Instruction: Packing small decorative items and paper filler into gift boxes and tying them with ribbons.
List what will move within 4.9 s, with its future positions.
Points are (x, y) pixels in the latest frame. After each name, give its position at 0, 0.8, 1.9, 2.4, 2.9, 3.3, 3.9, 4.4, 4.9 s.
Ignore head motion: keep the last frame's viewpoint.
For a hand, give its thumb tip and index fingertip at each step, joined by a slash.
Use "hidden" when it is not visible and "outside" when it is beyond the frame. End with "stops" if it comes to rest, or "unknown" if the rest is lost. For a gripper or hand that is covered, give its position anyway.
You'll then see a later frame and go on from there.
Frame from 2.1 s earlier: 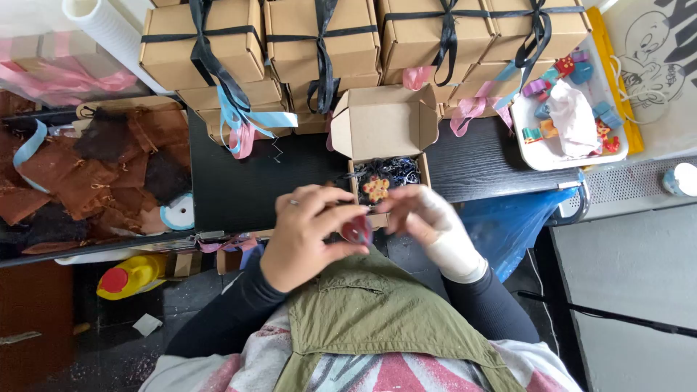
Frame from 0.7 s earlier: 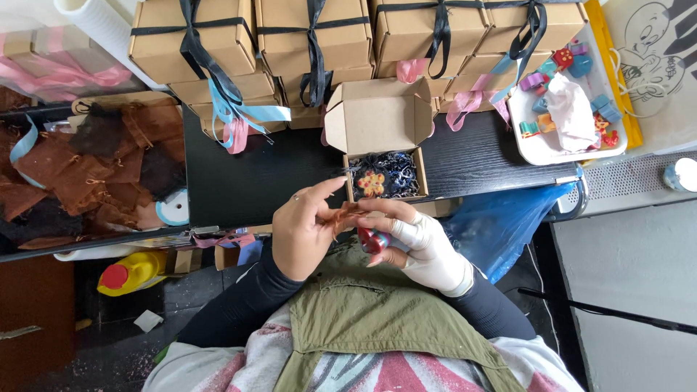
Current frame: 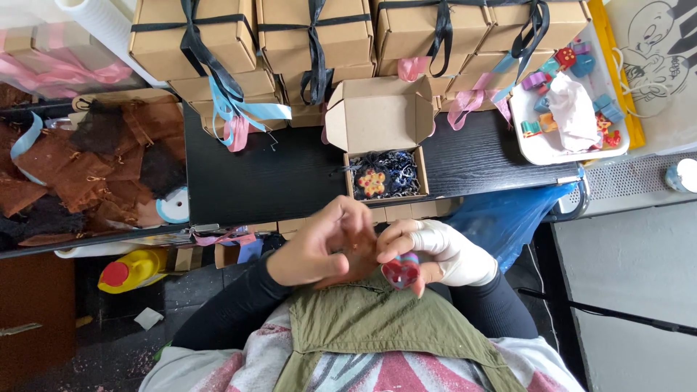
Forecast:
red heart-shaped ornament: (400, 271) (410, 246) hidden hidden hidden hidden hidden hidden hidden
brown organza pouch: (354, 256) (366, 236) (361, 231) (348, 236) (342, 239) (370, 225) (402, 178) (391, 178) (386, 179)
small cardboard gift box: (384, 170) (384, 170) (384, 170) (384, 170) (384, 170) (384, 170) (384, 170) (377, 178) (373, 178)
orange flower ornament in black pouch: (371, 182) (371, 182) (371, 182) (371, 182) (371, 182) (371, 182) (371, 182) (371, 182) (361, 193)
left hand: (341, 264)/(358, 229) (366, 250)/(371, 216) (360, 229)/(368, 195) (339, 194)/(351, 205) (319, 183)/(332, 196) (335, 194)/(343, 198) (368, 215)/(359, 206) (338, 203)/(333, 187) (345, 189)/(333, 190)
right hand: (417, 298)/(386, 261) (408, 273)/(411, 227) (381, 235)/(386, 230) (370, 247)/(382, 230) (400, 265)/(414, 243) (362, 241)/(359, 214) (405, 184)/(410, 167) (389, 177)/(400, 153) (394, 189)/(419, 156)

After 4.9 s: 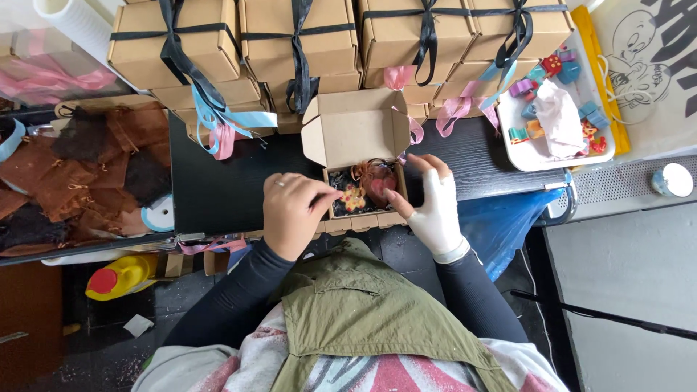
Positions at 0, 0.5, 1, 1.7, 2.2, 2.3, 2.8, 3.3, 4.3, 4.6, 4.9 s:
brown organza pouch: (378, 184) (378, 184) (378, 184) (384, 211) hidden hidden hidden hidden hidden hidden hidden
small cardboard gift box: (366, 183) (365, 183) (366, 182) (371, 205) (361, 218) (365, 222) (365, 210) (359, 216) (352, 193) (348, 188) (349, 173)
orange flower ornament in black pouch: (353, 198) (354, 197) (356, 196) (356, 222) hidden hidden hidden hidden hidden hidden hidden
left hand: (339, 194)/(327, 195) (346, 199)/(331, 191) (326, 202)/(320, 198) (359, 244)/(312, 169) (336, 228)/(326, 193) (349, 255)/(339, 203) (353, 234)/(311, 170) (336, 221)/(324, 173) (321, 217)/(338, 210) (333, 242)/(335, 201) (223, 236)/(193, 229)
right hand: (387, 193)/(412, 160) (381, 209)/(394, 186) (405, 185)/(421, 171) (415, 212)/(412, 169) (389, 249)/(402, 193) (384, 254)/(406, 203) (382, 224)/(429, 166) (386, 234)/(414, 166) (389, 219)/(383, 214) (357, 231)/(359, 184) (358, 202)/(360, 175)

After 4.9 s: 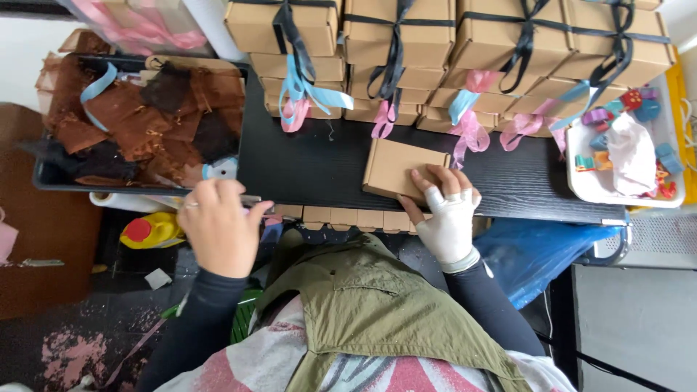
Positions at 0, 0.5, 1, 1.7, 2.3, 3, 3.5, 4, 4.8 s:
black ribbon: hidden hidden hidden hidden (230, 198) (326, 260) (381, 231) (426, 225) (432, 197)
left hand: (270, 204)/(246, 190) (232, 212)/(224, 212) (228, 207)/(221, 208) (229, 209)/(216, 211) (232, 185)/(221, 174) (338, 273)/(330, 264) (355, 227)/(358, 213) (367, 225)/(383, 216) (285, 213)/(306, 206)
right hand: (403, 202)/(414, 175) (403, 197)/(415, 174) (404, 198)/(416, 175) (405, 197)/(417, 175) (405, 195)/(417, 174) (390, 243)/(383, 214) (412, 251)/(411, 247) (475, 237)/(483, 242) (599, 208)/(585, 217)

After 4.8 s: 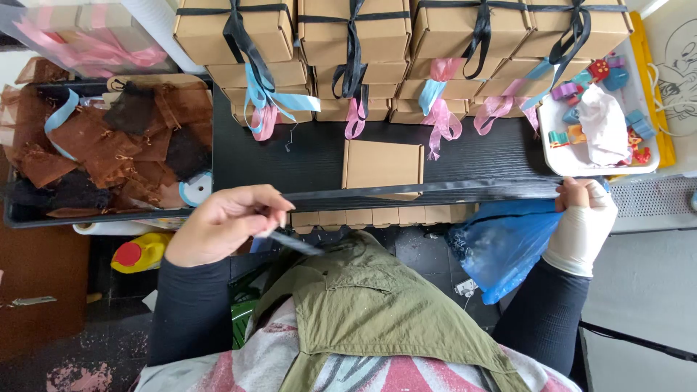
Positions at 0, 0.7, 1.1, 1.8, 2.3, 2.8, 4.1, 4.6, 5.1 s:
small cardboard gift box: (382, 170) (378, 172) (398, 168) (362, 207) (362, 194) (372, 187) stops
black ribbon: (408, 189) (310, 210) (322, 212) (385, 215) (422, 217) (431, 198) (445, 192) (448, 185) (454, 193)
left hand: (262, 225)/(282, 215) (250, 204)/(284, 160) (299, 217)/(303, 156) (322, 196)/(348, 168) (342, 185)/(325, 145) (335, 182)/(307, 133) (390, 237)/(419, 181) (387, 238)/(407, 174) (387, 239)/(409, 169)
right hand: (573, 180)/(561, 190) (391, 211)/(395, 145) (398, 211)/(428, 152) (408, 201)/(370, 199) (450, 191)/(446, 200) (459, 188)/(466, 185) (503, 152)/(499, 178) (504, 190)/(509, 186) (545, 157)/(538, 168)

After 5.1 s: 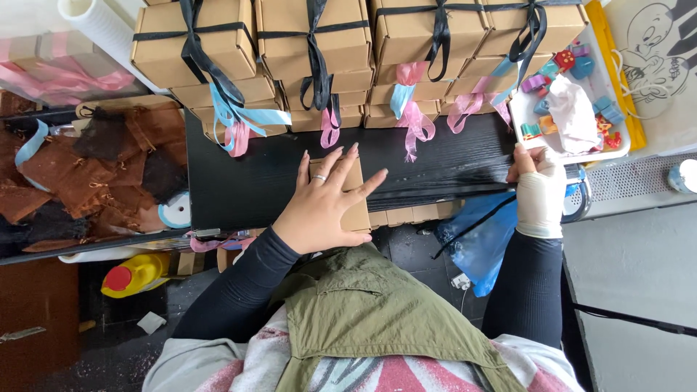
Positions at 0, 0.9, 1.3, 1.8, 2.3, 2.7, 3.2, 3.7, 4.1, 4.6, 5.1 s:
small cardboard gift box: (338, 196) (338, 196) (338, 196) (357, 194) (370, 206) (373, 196) (381, 197) (385, 205) (402, 208) (433, 161) (371, 202)
black ribbon: (436, 189) (440, 198) (371, 220) (352, 203) (351, 217) (375, 194) (376, 199) (383, 208) (381, 208) (410, 163) (370, 210)
left hand: (370, 243)/(383, 172) (372, 241)/(381, 181) (391, 230)/(389, 163) (374, 185)/(362, 138) (364, 195)/(352, 149) (362, 197)/(359, 168) (362, 195)/(361, 165) (348, 196)/(348, 165) (323, 206)/(331, 197) (384, 238)/(395, 242) (312, 182)/(334, 172)
right hand: (520, 146)/(514, 158) (503, 193)/(522, 211) (370, 238)/(382, 237) (373, 178)/(371, 185) (368, 171)/(363, 145) (390, 180)/(400, 168) (413, 213)/(435, 222) (420, 219)/(424, 239) (444, 216)/(456, 242) (436, 201)/(402, 194) (413, 217)/(409, 223)

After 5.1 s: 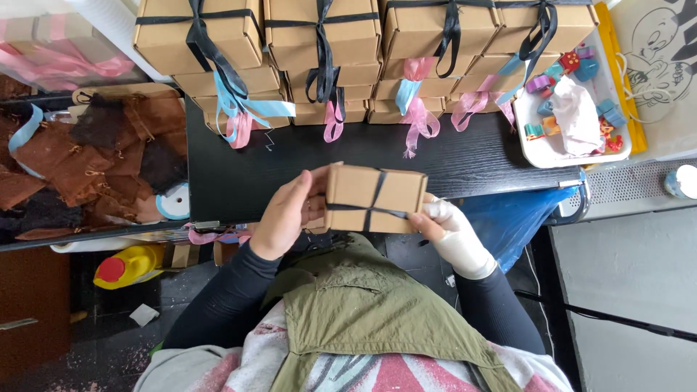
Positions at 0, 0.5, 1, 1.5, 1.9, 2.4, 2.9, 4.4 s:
small cardboard gift box: (375, 199) (364, 186) (361, 185) (365, 186) (364, 186) (363, 189) (363, 189) (371, 188)
black ribbon: (371, 208) (360, 196) (363, 183) (384, 190) (400, 198) (346, 184) (355, 190) (377, 183)
left hand: (315, 179)/(336, 169) (346, 196)/(329, 157) (351, 189)/(314, 141) (375, 222)/(366, 200) (385, 233)/(383, 200) (251, 152)/(242, 135) (281, 165)/(274, 158) (370, 182)/(360, 182)
right hand: (414, 216)/(409, 222) (400, 199)/(417, 212) (398, 166)/(390, 181) (403, 162)/(392, 180) (404, 163)/(390, 179) (405, 163)/(387, 182) (406, 165)/(385, 180) (408, 134)/(421, 131)

